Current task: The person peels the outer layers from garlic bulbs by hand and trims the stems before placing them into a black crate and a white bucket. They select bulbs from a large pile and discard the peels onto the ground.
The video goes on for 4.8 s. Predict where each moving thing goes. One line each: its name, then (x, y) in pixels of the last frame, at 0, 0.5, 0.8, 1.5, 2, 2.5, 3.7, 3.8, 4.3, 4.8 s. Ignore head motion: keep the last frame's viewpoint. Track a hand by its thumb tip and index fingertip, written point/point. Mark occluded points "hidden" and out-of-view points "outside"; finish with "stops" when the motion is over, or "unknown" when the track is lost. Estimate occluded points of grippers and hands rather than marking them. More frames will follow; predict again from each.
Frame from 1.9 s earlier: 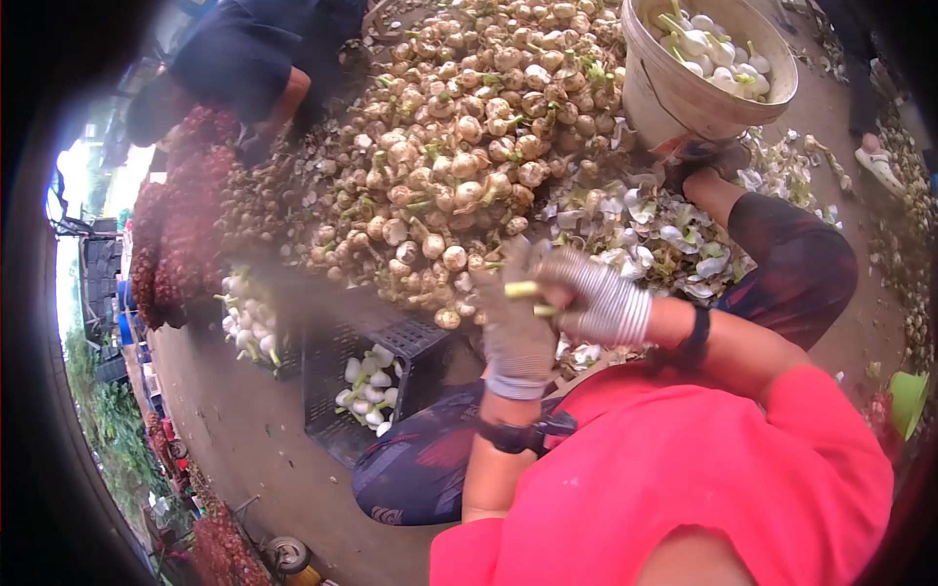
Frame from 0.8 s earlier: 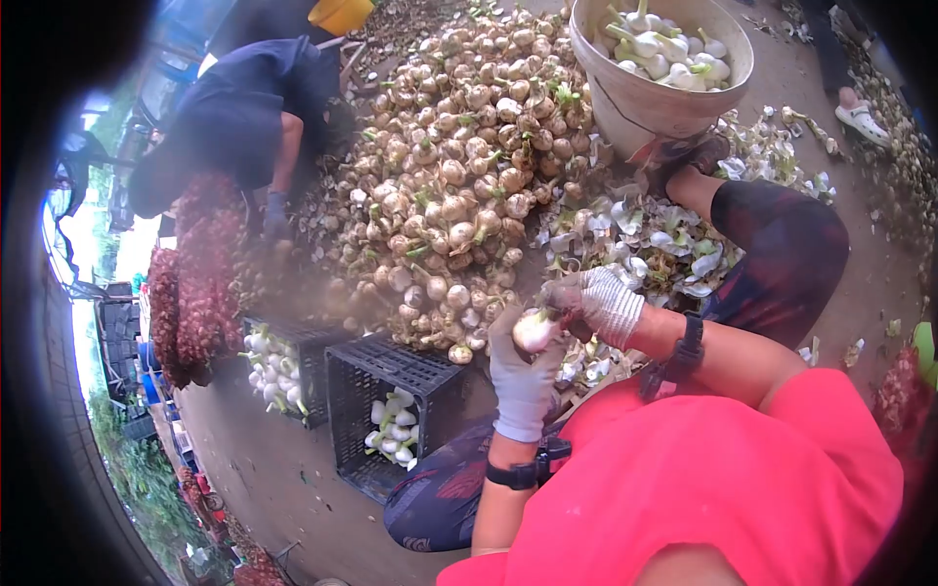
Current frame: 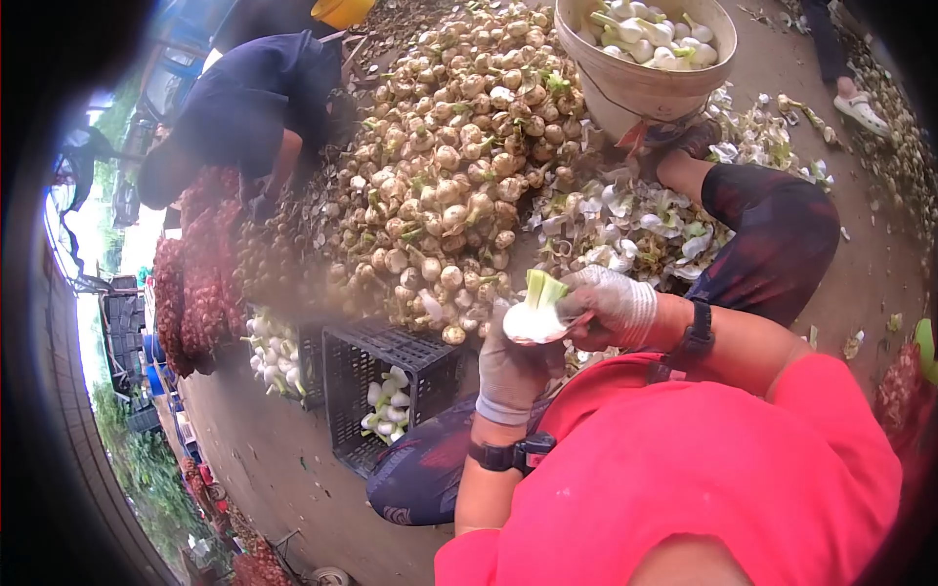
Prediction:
garlic bulb with green stem: (533, 319) (519, 310) (492, 308) (485, 308) (469, 293) hidden (458, 314) (467, 313) (508, 335) (528, 375)
garlic bulb with green stem: hidden hidden hidden hidden hidden hidden hidden hidden (561, 238) (532, 340)
left hand: (496, 311)/(533, 299) (487, 304)/(512, 298) (469, 309)/(482, 297) (488, 309)/(477, 299) (452, 301)/(455, 289) (458, 299)/(465, 284) (443, 299)/(446, 290) (453, 293)/(456, 288) (518, 308)/(502, 285) (551, 352)/(519, 316)
right hand: (562, 307)/(563, 321) (551, 282)/(547, 281) (582, 278)/(566, 242) (507, 311)/(516, 302) (509, 301)/(509, 286) (508, 274)/(517, 278) (542, 321)/(535, 316) (544, 305)/(536, 296) (562, 267)/(544, 249) (536, 317)/(535, 330)

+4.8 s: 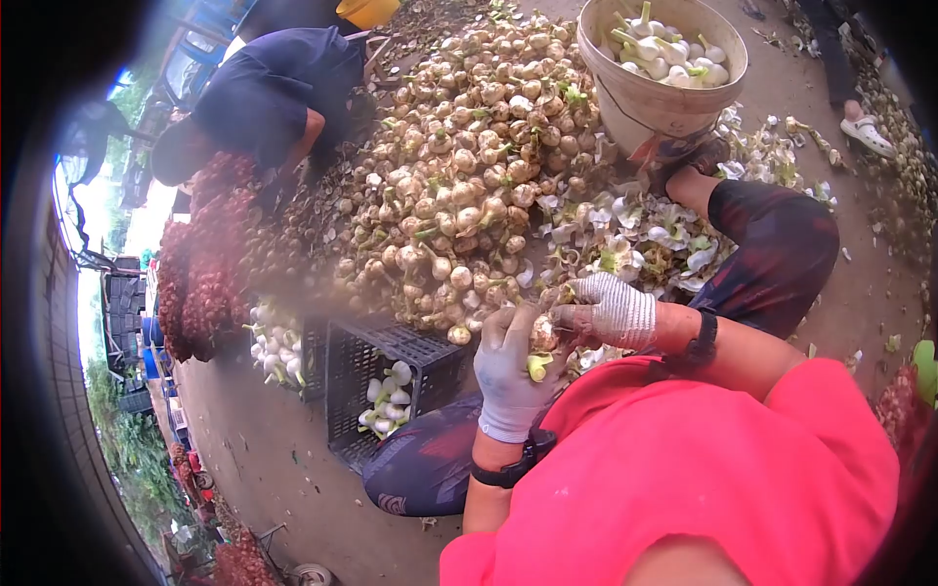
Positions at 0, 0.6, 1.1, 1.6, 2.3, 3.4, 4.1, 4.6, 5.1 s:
garlic bulb with green stem: (539, 365) (535, 365) (518, 351) (504, 351) (475, 372) hidden hidden hidden hidden
garlic bulb with green stem: (545, 331) (543, 327) (541, 308) (514, 320) (472, 341) hidden hidden hidden hidden
round garlic bulb: hidden hidden hidden hidden hidden hidden hidden (521, 307) (548, 339)
left hand: (562, 344)/(534, 307) (497, 318)/(534, 307) (537, 324)/(524, 304) (502, 334)/(498, 318) (437, 354)/(450, 331) (515, 317)/(511, 324) (549, 331)/(546, 318) (545, 306)/(495, 276) (563, 348)/(537, 297)
right hand: (550, 309)/(548, 323) (564, 323)/(550, 330) (570, 336)/(564, 340) (572, 310)/(565, 277) (597, 344)/(602, 348) (619, 47)/(609, 16) (588, 277)/(574, 259) (567, 268)/(551, 259) (557, 322)/(561, 327)

